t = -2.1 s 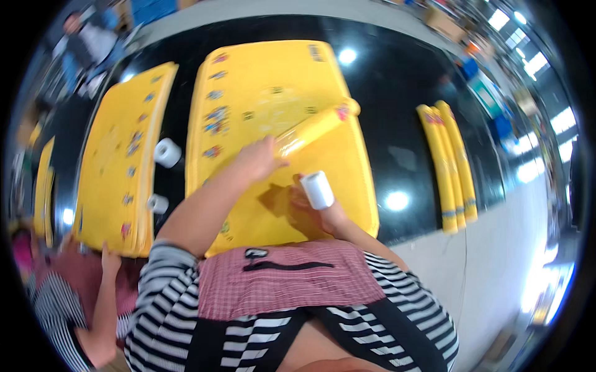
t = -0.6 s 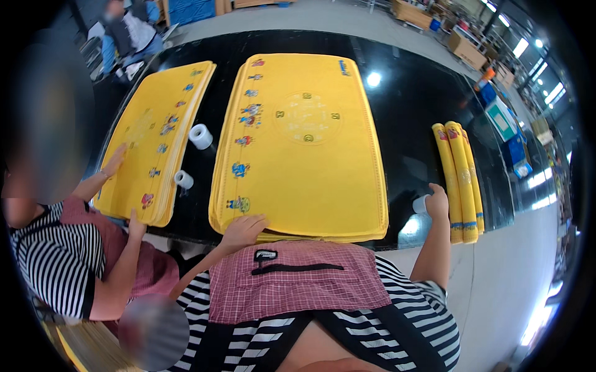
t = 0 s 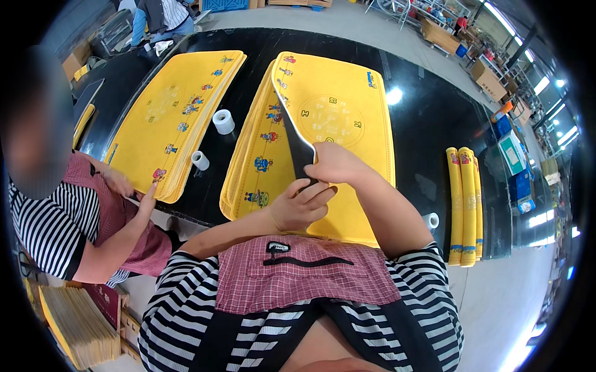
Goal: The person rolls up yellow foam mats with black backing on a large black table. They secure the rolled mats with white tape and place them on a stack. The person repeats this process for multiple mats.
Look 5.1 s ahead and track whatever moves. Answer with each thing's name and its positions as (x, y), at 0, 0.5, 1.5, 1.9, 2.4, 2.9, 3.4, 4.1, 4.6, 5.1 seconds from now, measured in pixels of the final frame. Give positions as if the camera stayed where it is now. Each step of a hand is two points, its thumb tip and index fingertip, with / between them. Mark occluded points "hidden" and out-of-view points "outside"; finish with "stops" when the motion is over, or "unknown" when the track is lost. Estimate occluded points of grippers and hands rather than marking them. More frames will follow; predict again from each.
yellow mat with black backing: (326, 139) (338, 142) (362, 55) (330, 133) (326, 151) (332, 140) (325, 139) (324, 139) (319, 140) (323, 133)
left hand: (319, 208)/(324, 206) (341, 230)/(340, 206) (263, 79)/(268, 77) (261, 200)/(267, 197) (281, 164)/(282, 158) (295, 65)/(299, 73) (251, 169)/(245, 155) (262, 155)/(262, 143) (264, 217)/(269, 215) (309, 186)/(314, 164)
right hand: (308, 171)/(317, 163) (273, 134)/(274, 123) (441, 107)/(440, 90) (391, 206)/(392, 196) (391, 222)/(395, 210) (386, 228)/(390, 217) (390, 213)/(387, 210) (394, 179)/(396, 175) (398, 237)/(385, 231) (368, 191)/(363, 174)

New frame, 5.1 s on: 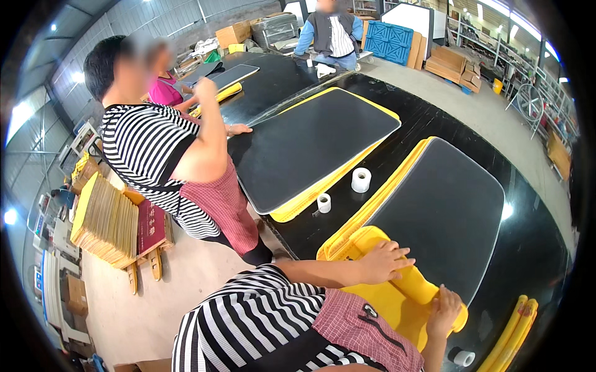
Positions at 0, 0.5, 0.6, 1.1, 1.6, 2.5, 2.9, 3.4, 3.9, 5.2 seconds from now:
yellow mat with black backing: (433, 232) (431, 235) (434, 231) (425, 249) (424, 256) (426, 251) (427, 251) (427, 251) (427, 250) (441, 229)
left hand: (398, 276)/(413, 259) (392, 285)/(403, 271) (390, 288)/(402, 273) (375, 292)/(387, 287) (380, 290)/(383, 289) (366, 276)/(376, 277) (371, 269)/(364, 263) (370, 270)/(365, 260) (361, 269)/(364, 265) (414, 232)/(419, 211)
right hand: (439, 303)/(445, 287) (414, 306)/(422, 294) (414, 306)/(423, 290) (404, 314)/(408, 305) (408, 311)/(407, 309) (417, 322)/(416, 311) (423, 321)/(433, 325) (428, 321)/(435, 324) (425, 328)/(429, 319) (437, 288)/(451, 275)

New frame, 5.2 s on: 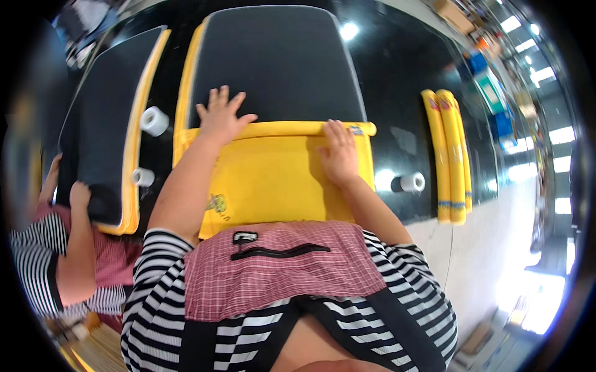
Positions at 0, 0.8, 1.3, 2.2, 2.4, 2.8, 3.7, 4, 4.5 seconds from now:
yellow mat with black backing: (277, 93) (274, 82) (267, 148) (267, 101) (267, 154) (271, 170) (266, 170) stops
left hand: (251, 117)/(241, 94) (260, 112)/(259, 99) (266, 199)/(269, 174) (262, 132)/(252, 112) (267, 187)/(256, 164) (217, 183)/(206, 172) (197, 191)/(186, 182) (194, 195)/(182, 185) (194, 198)/(180, 186)
right hand: (322, 147)/(326, 126) (320, 112)/(323, 101) (322, 187)/(320, 170) (312, 128)/(315, 109) (321, 182)/(322, 160) (356, 184)/(359, 169) (365, 186)/(374, 171) stops

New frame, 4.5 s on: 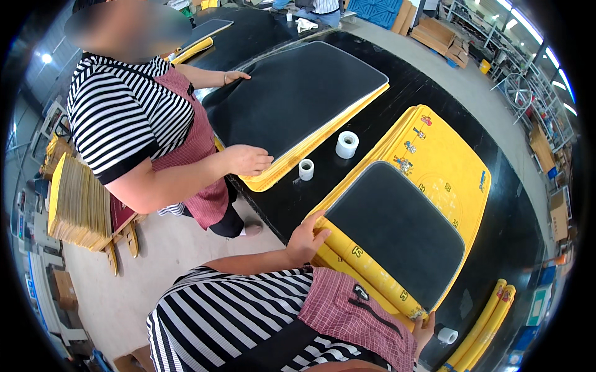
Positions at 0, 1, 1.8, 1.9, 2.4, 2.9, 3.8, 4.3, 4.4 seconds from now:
yellow mat with black backing: (383, 255) (397, 236) (399, 233) (399, 234) (398, 237) (394, 242) (397, 244) (405, 234) (407, 227)
left hand: (328, 230)/(323, 211) (388, 249)/(395, 223) (392, 239)/(397, 216) (392, 240)/(396, 216) unknown
right hand: (419, 318)/(433, 311) (396, 275)/(412, 258) (397, 267)/(414, 250) (396, 268)/(414, 251) (395, 270)/(412, 253) (396, 269)/(411, 255) (396, 268)/(410, 254) (424, 238)/(435, 225) (423, 241)/(431, 229)

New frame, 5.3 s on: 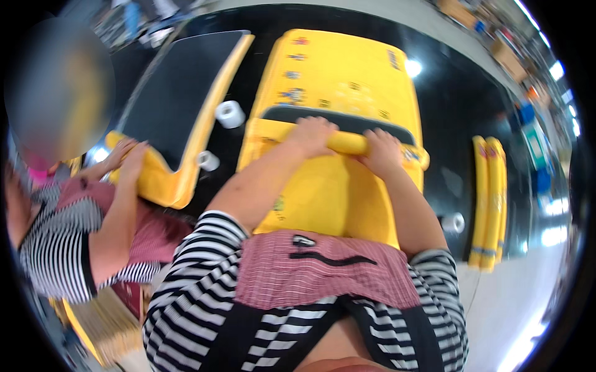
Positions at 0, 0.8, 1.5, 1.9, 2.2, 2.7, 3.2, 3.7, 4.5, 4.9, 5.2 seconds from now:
yellow mat with black backing: (341, 140) (335, 201) (336, 194) (336, 193) (337, 193) (339, 192) (339, 193) (340, 194) (340, 197) stops
left hand: (333, 155)/(328, 132) (335, 223)/(333, 196) (341, 213)/(337, 187) (339, 212)/(336, 187) (339, 212)/(336, 187) (339, 211)/(337, 186) (338, 211)/(336, 187) (339, 213)/(336, 188) (339, 216)/(338, 191) stops
right hand: (356, 157)/(366, 137) (359, 212)/(369, 196) (375, 188)/(378, 178) (374, 186)/(377, 177) (373, 188)/(377, 180) (373, 187)/(377, 180) (372, 188)/(377, 181) (373, 188)/(378, 181) (373, 191)/(378, 184) stops

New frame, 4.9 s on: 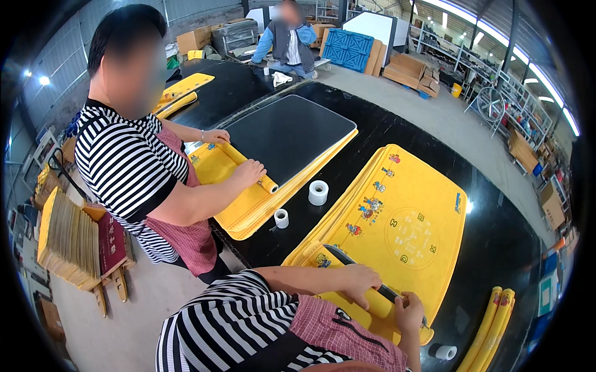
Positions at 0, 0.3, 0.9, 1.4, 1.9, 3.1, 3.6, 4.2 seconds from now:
left hand: (364, 307)/(372, 289) (363, 310)/(371, 290) (363, 311)/(371, 292) (364, 311)/(372, 292) (363, 307)/(370, 290) (367, 307)/(368, 287) (364, 315)/(376, 294) (366, 322)/(373, 301)
right hand: (399, 300)/(404, 296) (397, 302)/(403, 298) (397, 304)/(403, 299) (398, 302)/(404, 298) (398, 299)/(401, 298) (397, 299)/(398, 302) (390, 299)/(392, 299) (444, 353)/(453, 342)

